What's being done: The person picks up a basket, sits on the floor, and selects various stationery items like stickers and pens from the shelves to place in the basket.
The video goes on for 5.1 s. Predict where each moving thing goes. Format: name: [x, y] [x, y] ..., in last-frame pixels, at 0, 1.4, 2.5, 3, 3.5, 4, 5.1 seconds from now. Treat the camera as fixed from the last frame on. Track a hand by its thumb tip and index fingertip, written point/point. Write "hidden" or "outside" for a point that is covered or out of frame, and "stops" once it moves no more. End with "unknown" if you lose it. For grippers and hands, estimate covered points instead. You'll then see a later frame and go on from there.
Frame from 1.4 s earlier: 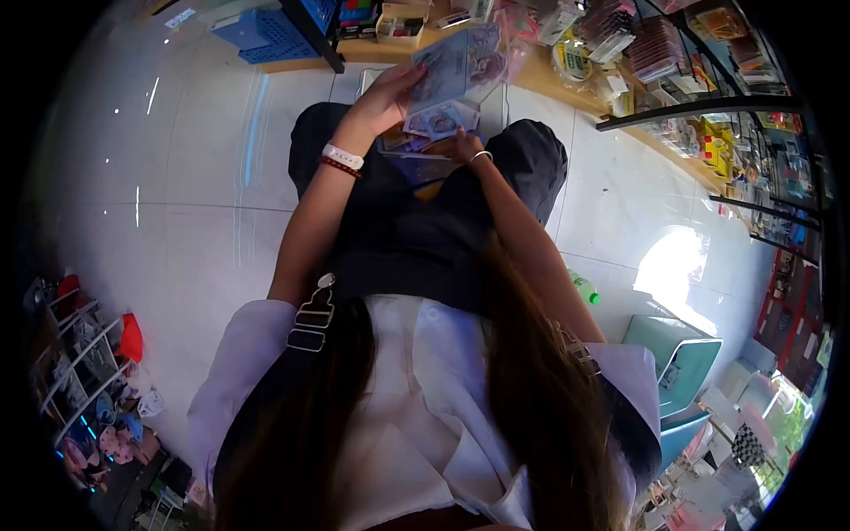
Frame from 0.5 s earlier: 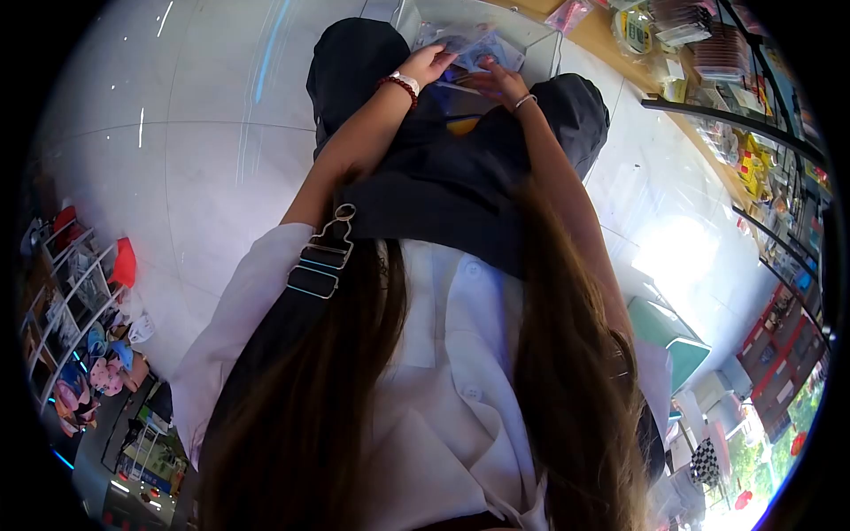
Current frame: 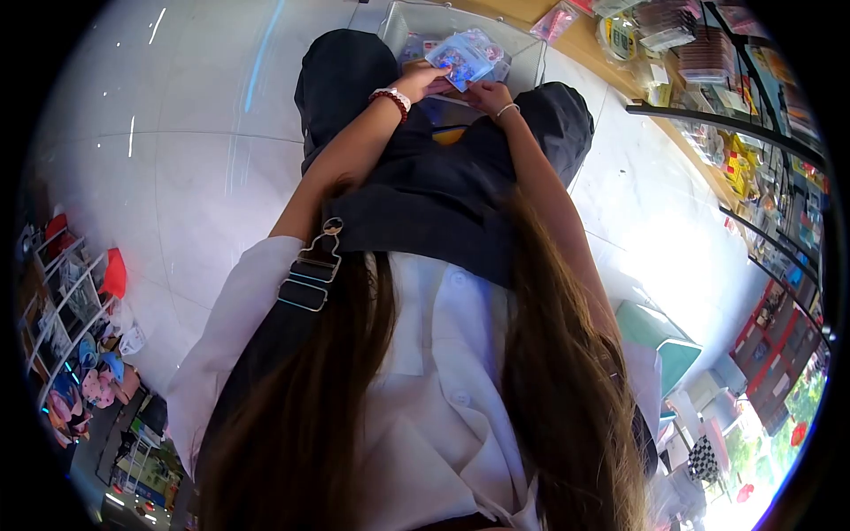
blue cartoon sticker packet: hidden hidden hidden hidden outside [456, 58] [455, 71]

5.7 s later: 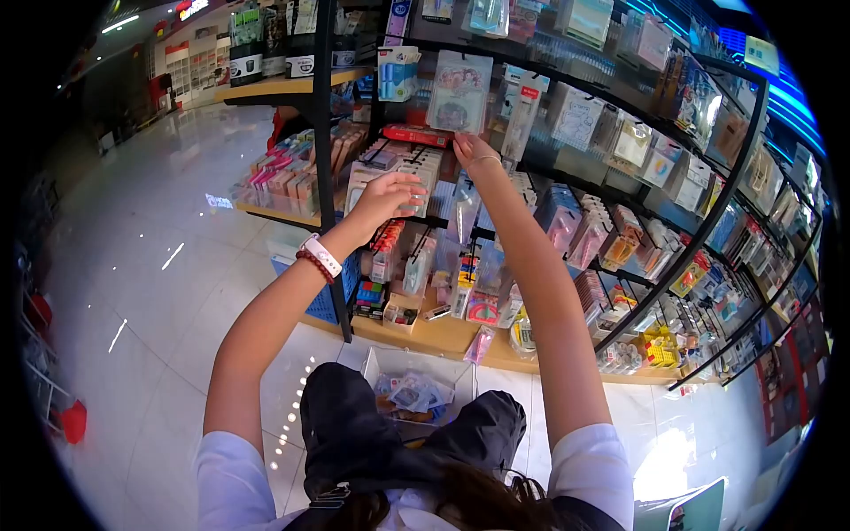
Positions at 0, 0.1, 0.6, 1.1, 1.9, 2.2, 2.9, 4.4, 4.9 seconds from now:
pale green cartoon sticker packet: [458, 93] [456, 95] [449, 95] [440, 89] [410, 382] [411, 384] [411, 384] [411, 384] hidden
pink cartoon sticker packet: hidden hidden hidden [468, 92] hidden hidden [455, 96] [431, 325] [405, 384]
left hand: [409, 189]/[418, 179] [412, 192]/[421, 181] [413, 198]/[422, 191] [400, 172]/[411, 176] [411, 387]/[403, 379] [404, 403]/[394, 386] [445, 346]/[453, 335] [418, 337]/[417, 326] [406, 408]/[401, 397]
right hand: [468, 130]/[467, 132] [461, 131]/[460, 132] [450, 126]/[444, 128] [426, 112]/[429, 119] [446, 404]/[438, 408] [440, 409]/[438, 412] [463, 119]/[455, 121] [440, 339]/[435, 336] [424, 415]/[430, 415]

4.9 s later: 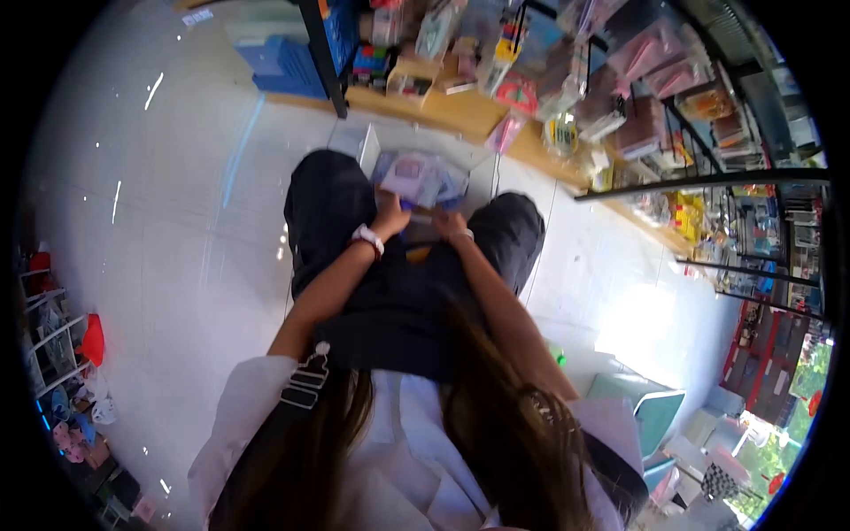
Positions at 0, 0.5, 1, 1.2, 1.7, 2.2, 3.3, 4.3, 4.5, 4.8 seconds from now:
pink cartoon sticker packet: [413, 175] [413, 175] [413, 175] [413, 175] [409, 171] [407, 169] [430, 64] [441, 126] [417, 148] [407, 161]
left hand: [411, 207]/[405, 192] [409, 214]/[408, 201] [409, 223]/[407, 221] [412, 207]/[411, 205] [348, 177]/[354, 169] [254, 321]/[257, 313] [410, 97]/[407, 83] [400, 161]/[395, 145] [529, 305]/[564, 256] [594, 302]/[596, 294]
right hand: [431, 215]/[438, 214] [430, 210]/[432, 210] [431, 211]/[431, 212] [428, 216]/[433, 209] [416, 184]/[416, 179] [410, 186]/[411, 180] [479, 103]/[481, 89] [444, 148]/[449, 157] [437, 171]/[452, 171] [449, 164]/[447, 162]

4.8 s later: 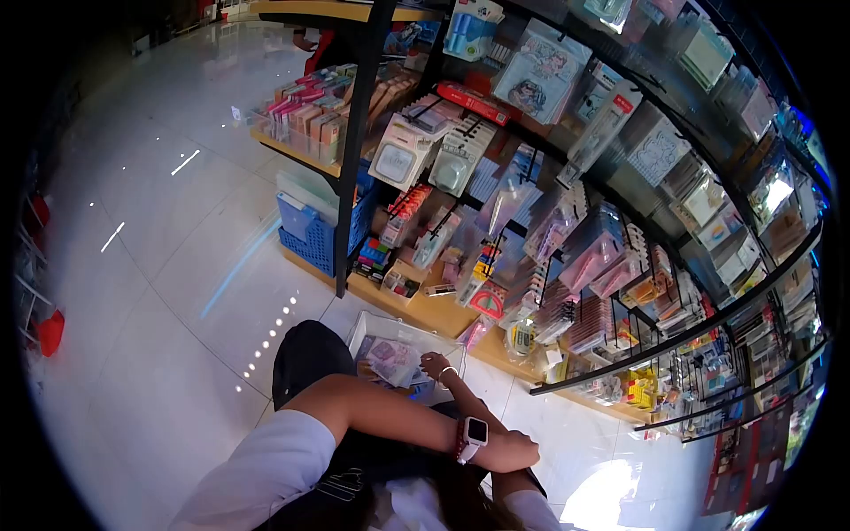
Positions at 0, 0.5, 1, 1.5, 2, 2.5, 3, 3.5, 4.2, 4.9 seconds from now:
blue and white stationery blister pack: [471, 29] [471, 29] [471, 29] [469, 31] [465, 29] [457, 30] [441, 23] [396, 209] [372, 355] hidden
left hand: [523, 466]/[525, 462] outside [409, 415]/[438, 394] [291, 388]/[300, 362] [289, 389]/[298, 368] [345, 392]/[360, 377] [368, 390]/[381, 379] [347, 317]/[351, 288] [384, 377]/[373, 363] [403, 351]/[408, 340]
right hand: [419, 362]/[418, 360] [422, 415]/[414, 404] [467, 197]/[459, 178] [464, 51]/[461, 54] [452, 43]/[452, 46] [440, 44]/[439, 48] [432, 41]/[433, 52] [382, 307]/[392, 318] [408, 394]/[404, 394] [529, 100]/[523, 100]

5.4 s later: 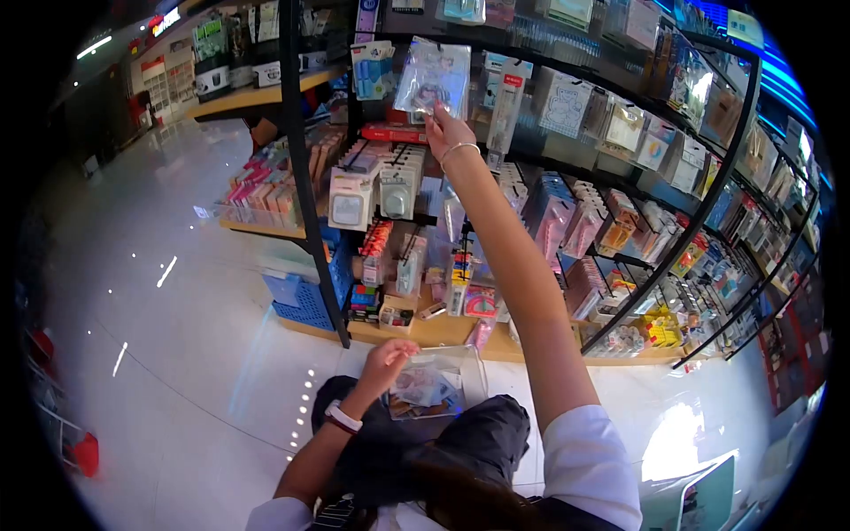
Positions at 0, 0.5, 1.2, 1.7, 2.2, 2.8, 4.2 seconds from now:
light-blue cartoon girl sticker packet: [433, 78] [418, 235] [407, 380] stops
green and white sticker packet: hidden hidden [438, 86] [435, 87] [436, 85] [435, 86] [421, 364]
left hand: [407, 350]/[412, 346] [388, 322]/[381, 297] [416, 399]/[408, 385] [425, 399]/[428, 391] [423, 401]/[425, 395] [418, 402]/[420, 395] [412, 379]/[416, 379]
right hand: [439, 100]/[442, 104] [429, 292]/[429, 297] [425, 349]/[422, 349] [440, 109]/[435, 110] [444, 105]/[434, 106] [445, 104]/[433, 108] [430, 376]/[431, 384]

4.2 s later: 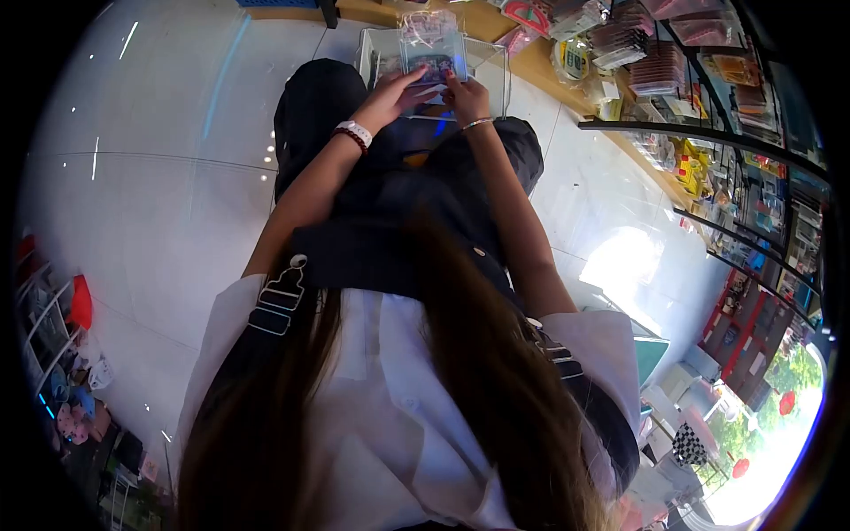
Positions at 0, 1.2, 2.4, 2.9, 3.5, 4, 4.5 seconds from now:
white shopping basket: [433, 82] [433, 82] [430, 92] [428, 103] [428, 89] stops
green and white sticker packet: [430, 53] [427, 90] stops
left hand: [420, 66]/[426, 68] [404, 100]/[401, 96] [394, 138]/[400, 128] [399, 149]/[396, 145] [396, 194]/[414, 186] [408, 139]/[404, 137] [414, 149]/[416, 147]
right hand: [447, 68]/[446, 80] [443, 106]/[439, 107] [435, 135]/[422, 120] [425, 134]/[419, 127] [408, 134]/[408, 127] [409, 141]/[412, 131] [408, 139]/[415, 128]

